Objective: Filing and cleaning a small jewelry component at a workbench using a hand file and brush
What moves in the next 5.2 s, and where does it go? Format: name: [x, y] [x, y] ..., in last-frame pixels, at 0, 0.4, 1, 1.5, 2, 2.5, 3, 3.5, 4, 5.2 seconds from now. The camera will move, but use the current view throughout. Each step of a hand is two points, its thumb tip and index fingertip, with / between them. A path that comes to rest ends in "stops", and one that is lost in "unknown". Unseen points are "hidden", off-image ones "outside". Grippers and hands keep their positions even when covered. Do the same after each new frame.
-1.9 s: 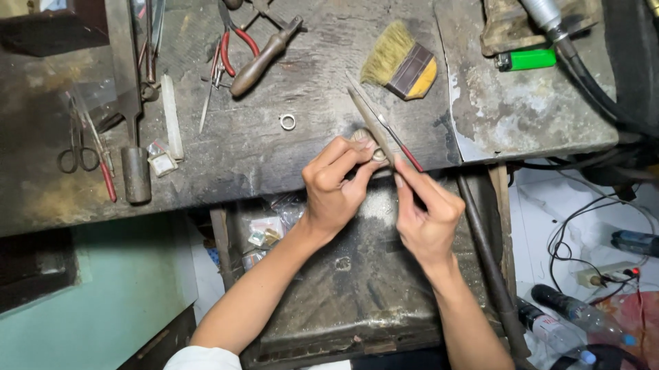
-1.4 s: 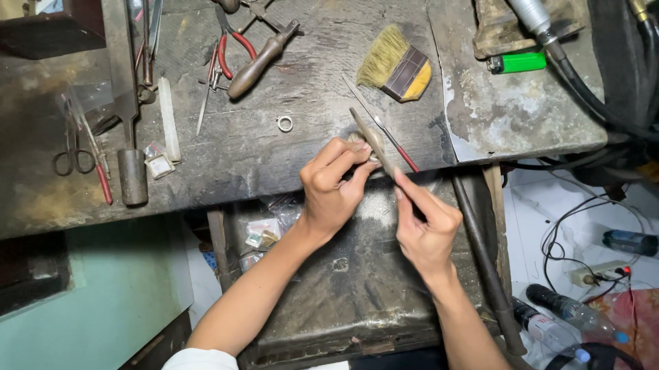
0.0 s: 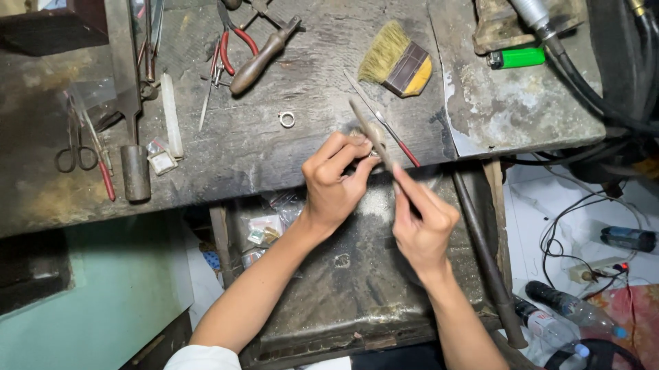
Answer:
large metal hand file: [378, 144] [380, 147] [404, 141] [416, 168] [401, 166] [393, 158] [390, 146] [431, 161] [407, 166] [382, 130]
small dull metal ring: [375, 153] [374, 155] [377, 148] [381, 144] [381, 143] [385, 140] [386, 142] [380, 141] [385, 140] [386, 142]
left hand: [379, 153]/[371, 150] [379, 153]/[371, 151] [378, 152]/[378, 139] [386, 152]/[395, 138] [381, 155]/[387, 140] [380, 154]/[387, 137] [382, 154]/[388, 137] [389, 156]/[387, 132] stops
right hand: [399, 184]/[391, 165] [401, 185]/[393, 167] [423, 185]/[428, 163] [432, 207]/[437, 184] [424, 196]/[419, 180] [416, 187]/[406, 174] [412, 177]/[402, 164] [443, 194]/[442, 175] [427, 195]/[419, 182] [409, 161]/[401, 151]

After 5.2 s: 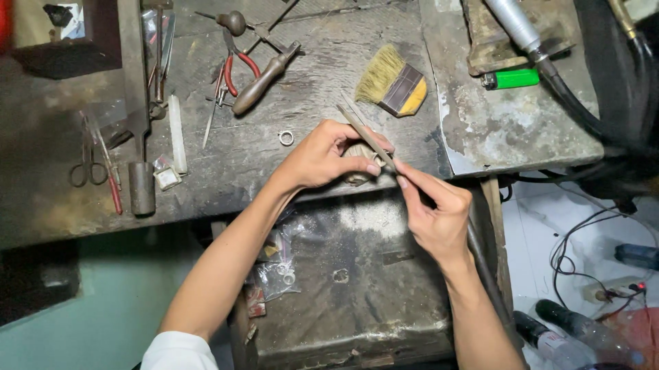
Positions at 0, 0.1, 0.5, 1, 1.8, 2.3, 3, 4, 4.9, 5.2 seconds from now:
large metal hand file: [377, 149] [390, 167] [383, 160] [389, 172] [384, 161] [389, 172] [379, 147] [385, 190] [375, 154] [379, 162]
small dull metal ring: [381, 160] [381, 157] [381, 159] [380, 157] [384, 159] [382, 159] [382, 161] [369, 171] stops
left hand: [379, 174]/[387, 152] [379, 174]/[386, 151] [378, 173]/[386, 149] [378, 173]/[387, 150] [379, 173]/[387, 152] [379, 174]/[388, 151] [381, 174]/[391, 150] [376, 170]/[364, 170] stops
right hand: [404, 179]/[395, 169] [412, 193]/[404, 183] [409, 188]/[401, 178] [412, 197]/[403, 186] [410, 189]/[401, 178] [415, 197]/[404, 186] [407, 173]/[398, 165] [399, 223]/[395, 204] [397, 199]/[389, 178] [400, 206]/[392, 186]

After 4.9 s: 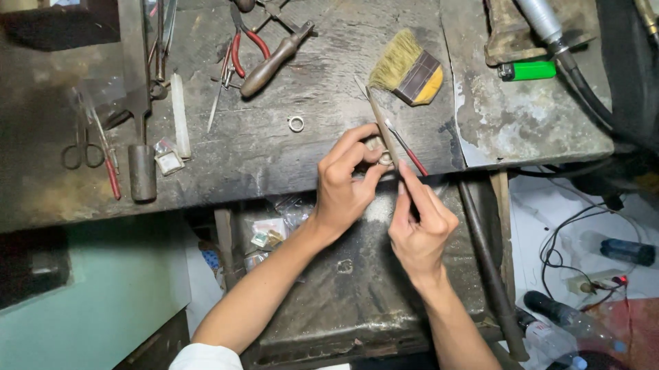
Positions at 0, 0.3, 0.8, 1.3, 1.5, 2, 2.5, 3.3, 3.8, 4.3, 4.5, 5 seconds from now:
large metal hand file: [387, 142] [390, 151] [388, 147] [395, 174] [385, 140] [393, 172] [389, 139] [425, 142] stops
small dull metal ring: [385, 159] [385, 158] [385, 159] [383, 159] [385, 160] [381, 159] [387, 159] [323, 159] [279, 150] [289, 150] [293, 150] [302, 151]
bright silver ring: [295, 124] [295, 124] [295, 124] [295, 124] [295, 124] [295, 124] [295, 124] [295, 124] [295, 124] [297, 121] [300, 122] [314, 149]
left hand: [389, 157]/[374, 161] [389, 158]/[375, 162] [390, 157]/[376, 163] [392, 156]/[377, 163] [390, 157]/[376, 163] [392, 156]/[377, 163] [391, 158]/[376, 164] [330, 170]/[325, 145] [289, 149]/[282, 149] [309, 125]/[295, 128] [310, 129]/[300, 133] [312, 161]/[303, 137]
right hand: [408, 189]/[401, 167] [410, 196]/[403, 176] [407, 194]/[401, 173] [411, 208]/[405, 186] [407, 189]/[402, 167] [409, 203]/[404, 181] [408, 183]/[402, 165] [450, 166]/[446, 155] [449, 159]/[452, 144] stops

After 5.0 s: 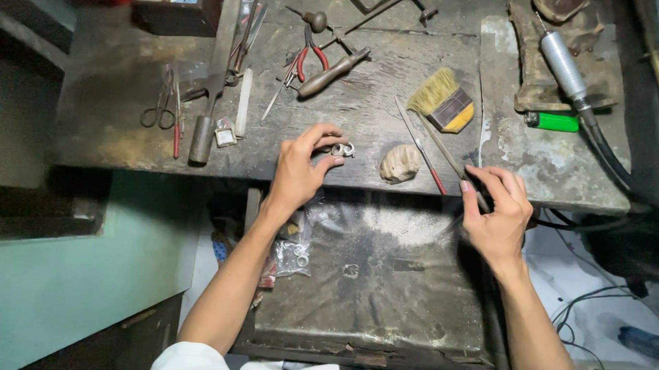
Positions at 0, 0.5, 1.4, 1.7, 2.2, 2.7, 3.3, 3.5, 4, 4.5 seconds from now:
large metal hand file: [450, 162] [446, 155] [427, 144] [437, 149] [375, 239] [262, 73] [251, 56] [247, 107] stops
red-handled needle file: [420, 146] [420, 146] hidden hidden [349, 188] [238, 56] [206, 40] [199, 65] stops
metal dividers: [280, 87] [280, 87] [280, 87] [280, 87] [280, 87] [280, 87] [290, 71] [285, 75] [272, 86] [272, 86]
left hand: [344, 159]/[342, 136] [368, 218]/[351, 218] [343, 257]/[358, 238] [342, 251]/[353, 226] [391, 213]/[402, 208] [270, 101]/[261, 78] [286, 87]/[291, 91] [279, 80]/[282, 84] [367, 155]/[367, 152] [380, 226]/[383, 206]
right hand: [465, 182]/[468, 170] [459, 192]/[458, 188] [445, 179]/[442, 148] [449, 184]/[462, 170] [396, 245]/[390, 212] [446, 249]/[449, 218] [446, 246]/[445, 219] [453, 242]/[453, 216] [376, 201]/[386, 164] [559, 78]/[558, 65]

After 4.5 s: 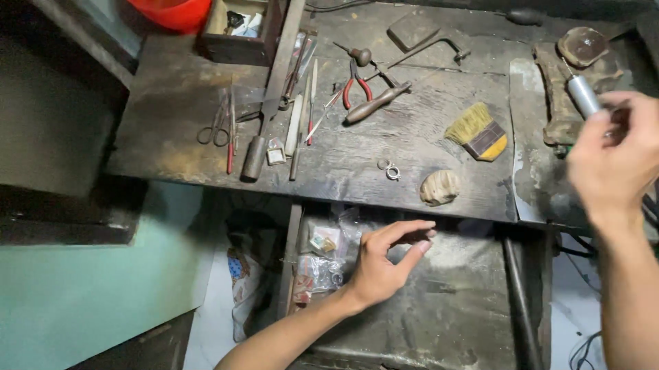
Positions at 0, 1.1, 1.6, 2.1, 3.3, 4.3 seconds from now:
silver rotary tool handpiece: [585, 100] [470, 218] [479, 220] [483, 239] [460, 221] [455, 205]
small metal chuck key: hidden hidden [463, 230] [511, 207] [451, 218] hidden
thin rotary bit: [566, 67] [418, 205] [428, 212] [435, 228] [427, 217] [413, 199]
left hand: [429, 242]/[433, 222] [430, 205]/[426, 209] [447, 228]/[447, 200] [463, 240]/[470, 214] [441, 222]/[439, 216] [424, 202]/[422, 204]
right hand: [595, 113]/[593, 101] [504, 206]/[502, 202] [478, 237]/[480, 229] [526, 211]/[527, 206] [452, 232]/[454, 219] [472, 216]/[431, 209]

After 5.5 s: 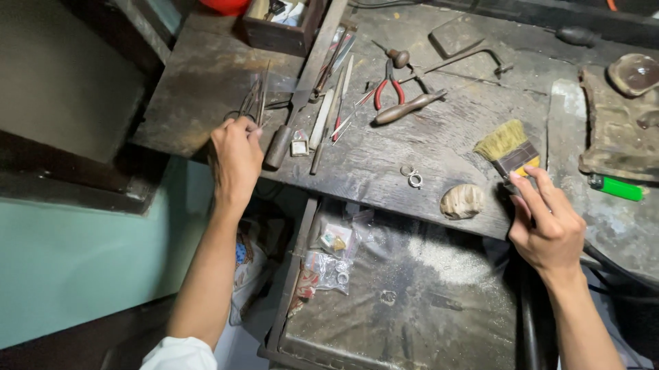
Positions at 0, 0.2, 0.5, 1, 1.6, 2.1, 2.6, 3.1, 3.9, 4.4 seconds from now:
silver rotary tool handpiece: [520, 195] [522, 192] [534, 224] [542, 254] [525, 250] [483, 226] [478, 226] [513, 233] [489, 235] [484, 230]
small metal chuck key: hidden hidden hidden hidden hidden hidden hidden [497, 252] [477, 236] [480, 233]
thin rotary bit: [259, 115] [265, 130] stops
rotary mandrel bit: hidden hidden [372, 178] [484, 222] [466, 219] [455, 216] [453, 217] [455, 221] [452, 229] [450, 227]
left hand: [256, 131]/[256, 134] [256, 126]/[253, 132] [385, 179]/[390, 171] [475, 215]/[477, 218] [479, 236]/[481, 217] [481, 239]/[481, 220] [479, 238]/[476, 215] [472, 237]/[467, 219] [474, 241]/[451, 238] [476, 236]/[456, 239]
right hand: [525, 195]/[515, 175] [524, 195]/[515, 175] [515, 214]/[526, 194] [510, 244]/[531, 227] [495, 243]/[508, 225] [509, 227]/[501, 216] [517, 245]/[491, 221] [535, 247]/[499, 226] [509, 260]/[496, 232] [501, 252]/[489, 235]

